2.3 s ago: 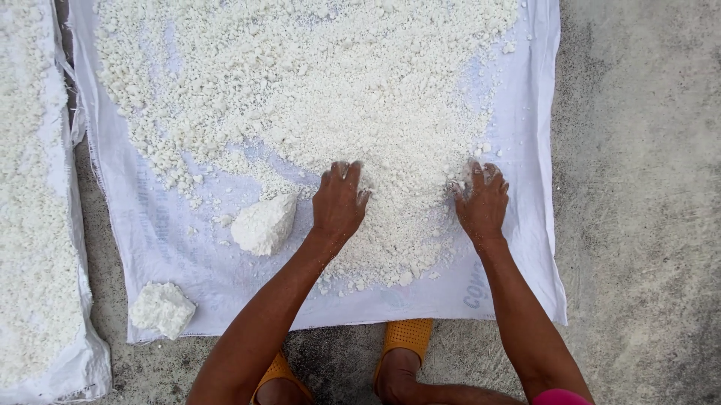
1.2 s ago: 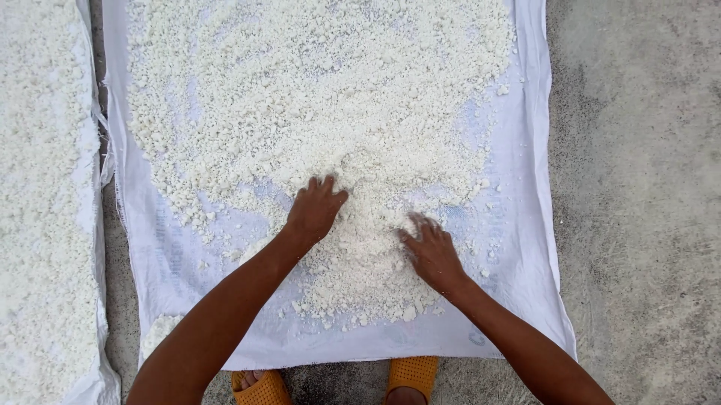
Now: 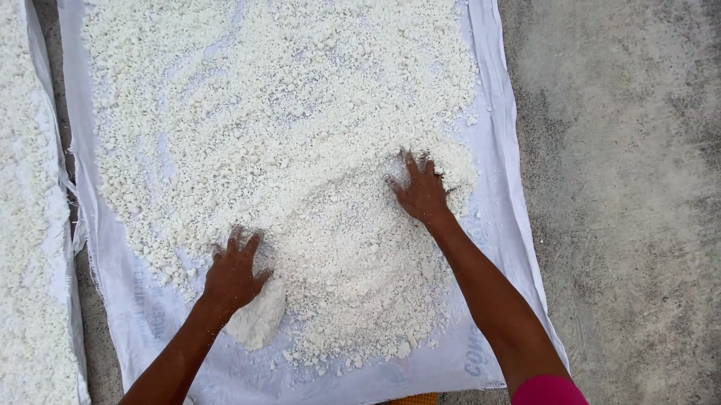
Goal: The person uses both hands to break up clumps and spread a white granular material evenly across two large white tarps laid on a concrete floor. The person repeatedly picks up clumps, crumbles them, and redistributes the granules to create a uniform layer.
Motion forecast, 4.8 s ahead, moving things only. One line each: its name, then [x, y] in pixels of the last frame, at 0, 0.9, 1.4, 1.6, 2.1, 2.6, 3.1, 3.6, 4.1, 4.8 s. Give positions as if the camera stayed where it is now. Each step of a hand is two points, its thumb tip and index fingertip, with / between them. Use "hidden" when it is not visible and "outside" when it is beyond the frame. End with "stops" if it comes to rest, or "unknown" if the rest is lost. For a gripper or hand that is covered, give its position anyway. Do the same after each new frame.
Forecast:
large white angular clump: [256, 311] [254, 313] [255, 311] [256, 310] [255, 310] [256, 311] [255, 312] [260, 317] [262, 321] [262, 323]
left hand: [269, 271]/[257, 237] [275, 273]/[258, 236] [275, 275]/[257, 237] [276, 275]/[258, 238] [277, 277]/[256, 238] [283, 283]/[261, 241] [279, 281]/[261, 243] [287, 270]/[274, 242] [283, 276]/[269, 250] [274, 292]/[262, 261]
right hand: [397, 186]/[409, 152] [441, 260]/[442, 248] [433, 256]/[435, 227] [378, 284]/[383, 251] [442, 197]/[456, 160] [324, 168]/[325, 128] [356, 202]/[346, 160] [380, 330]/[366, 294] [375, 304]/[355, 272] [474, 335]/[496, 307]

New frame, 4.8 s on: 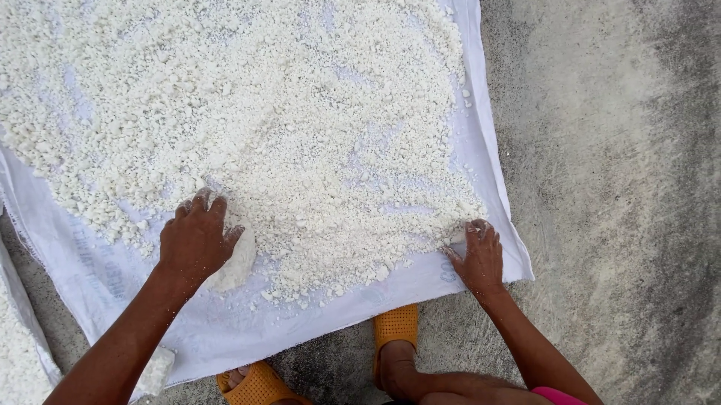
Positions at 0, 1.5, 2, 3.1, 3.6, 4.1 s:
left hand: [239, 232]/[220, 202] [251, 238]/[246, 213] [250, 247]/[242, 221] [256, 250]/[251, 224] [252, 253]/[248, 228] [261, 252]/[253, 220]
right hand: [446, 252]/[466, 222] [383, 254]/[379, 229] [398, 257]/[386, 218] [371, 226]/[365, 193] [396, 226]/[399, 181] [316, 224]/[312, 181]

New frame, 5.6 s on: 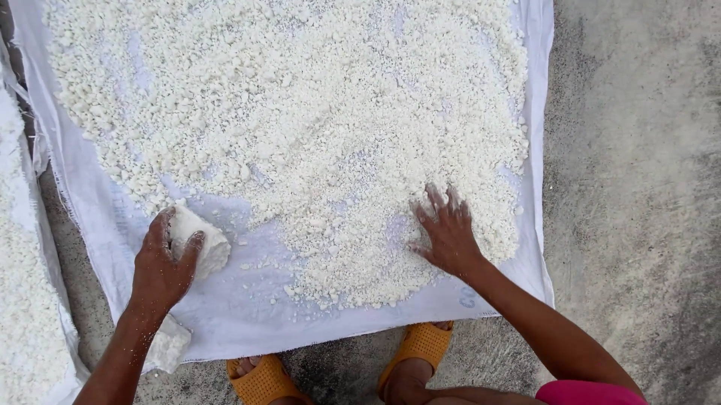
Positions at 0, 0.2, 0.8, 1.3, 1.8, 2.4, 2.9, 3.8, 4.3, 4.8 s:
large white angular clump: [198, 242] [199, 241] [194, 243] [200, 239] [202, 239] [209, 241] [213, 241] [212, 239] [222, 239] [227, 238]
left hand: [199, 233]/[169, 212] [200, 235]/[171, 211] [201, 239]/[171, 218] [208, 243]/[179, 219] [213, 242]/[188, 216] [226, 244]/[195, 216] [231, 245]/[202, 216] [228, 246]/[204, 216] [250, 253]/[205, 214] [258, 252]/[209, 213]
right hand: [413, 248]/[413, 204] [407, 306]/[406, 264] [313, 194]/[270, 163] outside [225, 78]/[205, 25] outside outside [286, 90]/[295, 38] [254, 23]/outside [284, 41]/outside

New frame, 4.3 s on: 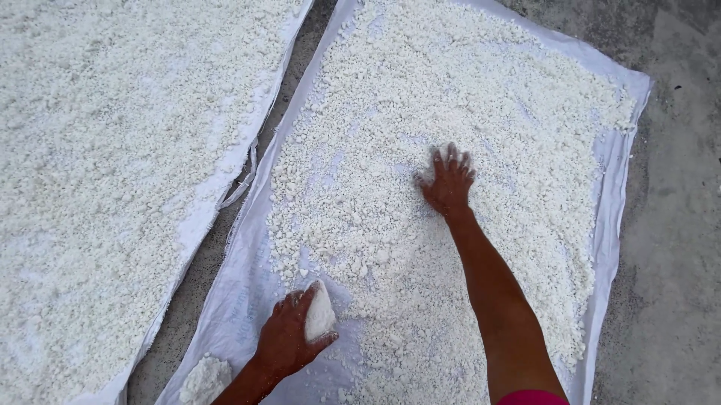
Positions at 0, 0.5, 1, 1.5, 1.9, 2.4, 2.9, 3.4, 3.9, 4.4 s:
large white angular clump: [318, 314] [321, 315] [318, 317] [299, 317] [308, 342] [285, 337] [191, 340] [305, 363] [370, 374] [395, 349]
left hand: [337, 337]/[313, 285] [340, 339]/[316, 286] [337, 342]/[314, 288] [304, 328]/[282, 283] [311, 349]/[295, 299] [294, 333]/[283, 287] [202, 330]/[194, 287] [314, 369]/[309, 315] [357, 399]/[361, 338] [376, 370]/[374, 330]
right hand: [416, 174]/[436, 145] [424, 189]/[429, 163] [486, 178]/[487, 180] [357, 340]/[373, 298] outside/[407, 373] [335, 357]/[326, 326] [418, 351]/[432, 360] outside [399, 374]/[400, 336] [376, 340]/[403, 321]

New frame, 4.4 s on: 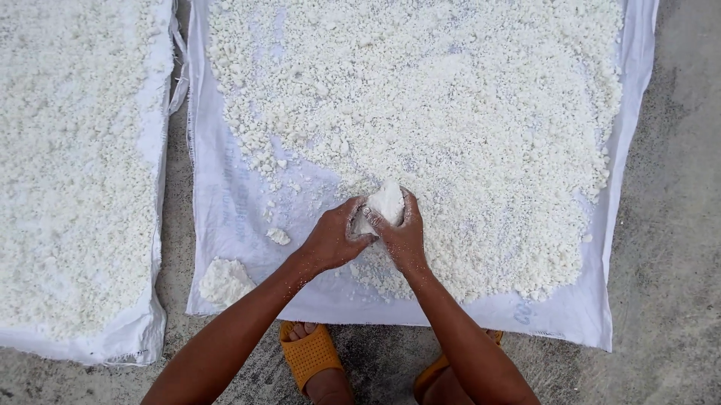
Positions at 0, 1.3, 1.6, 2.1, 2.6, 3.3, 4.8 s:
large white angular clump: [382, 209] [430, 200] stops
left hand: [372, 237]/[366, 202] [319, 206]/[326, 193] [331, 200]/[337, 188] [317, 168]/[329, 159] [349, 175]/[353, 157] [351, 137]/[368, 128] [346, 166]/[352, 157]
right hand: [366, 209]/[396, 187] [321, 192]/[327, 155] [326, 168]/[330, 134] [329, 175]/[333, 146] [348, 163]/[352, 138] [400, 128]/[388, 117] [366, 252]/[356, 217]

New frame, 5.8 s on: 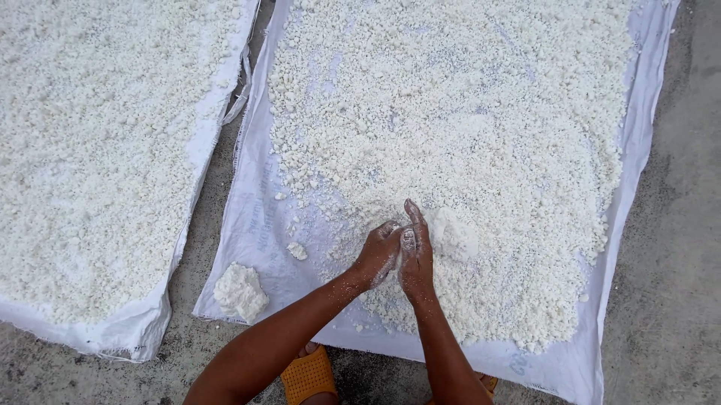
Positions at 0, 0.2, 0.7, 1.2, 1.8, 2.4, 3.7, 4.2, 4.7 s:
left hand: [407, 227]/[407, 241] [380, 214]/[380, 204] [389, 202]/[388, 187] [391, 211]/[393, 194] [379, 189]/[402, 196] [393, 205]/[406, 219] [415, 207]/[413, 184] [400, 203]/[398, 176] [410, 202]/[408, 183]
right hand: [388, 223]/[410, 205] [387, 227]/[393, 199] [389, 201]/[392, 184] [389, 193]/[404, 172] [382, 193]/[399, 168] [406, 213]/[413, 172] [440, 182]/[438, 167] [430, 212]/[403, 196] [411, 213]/[406, 190]

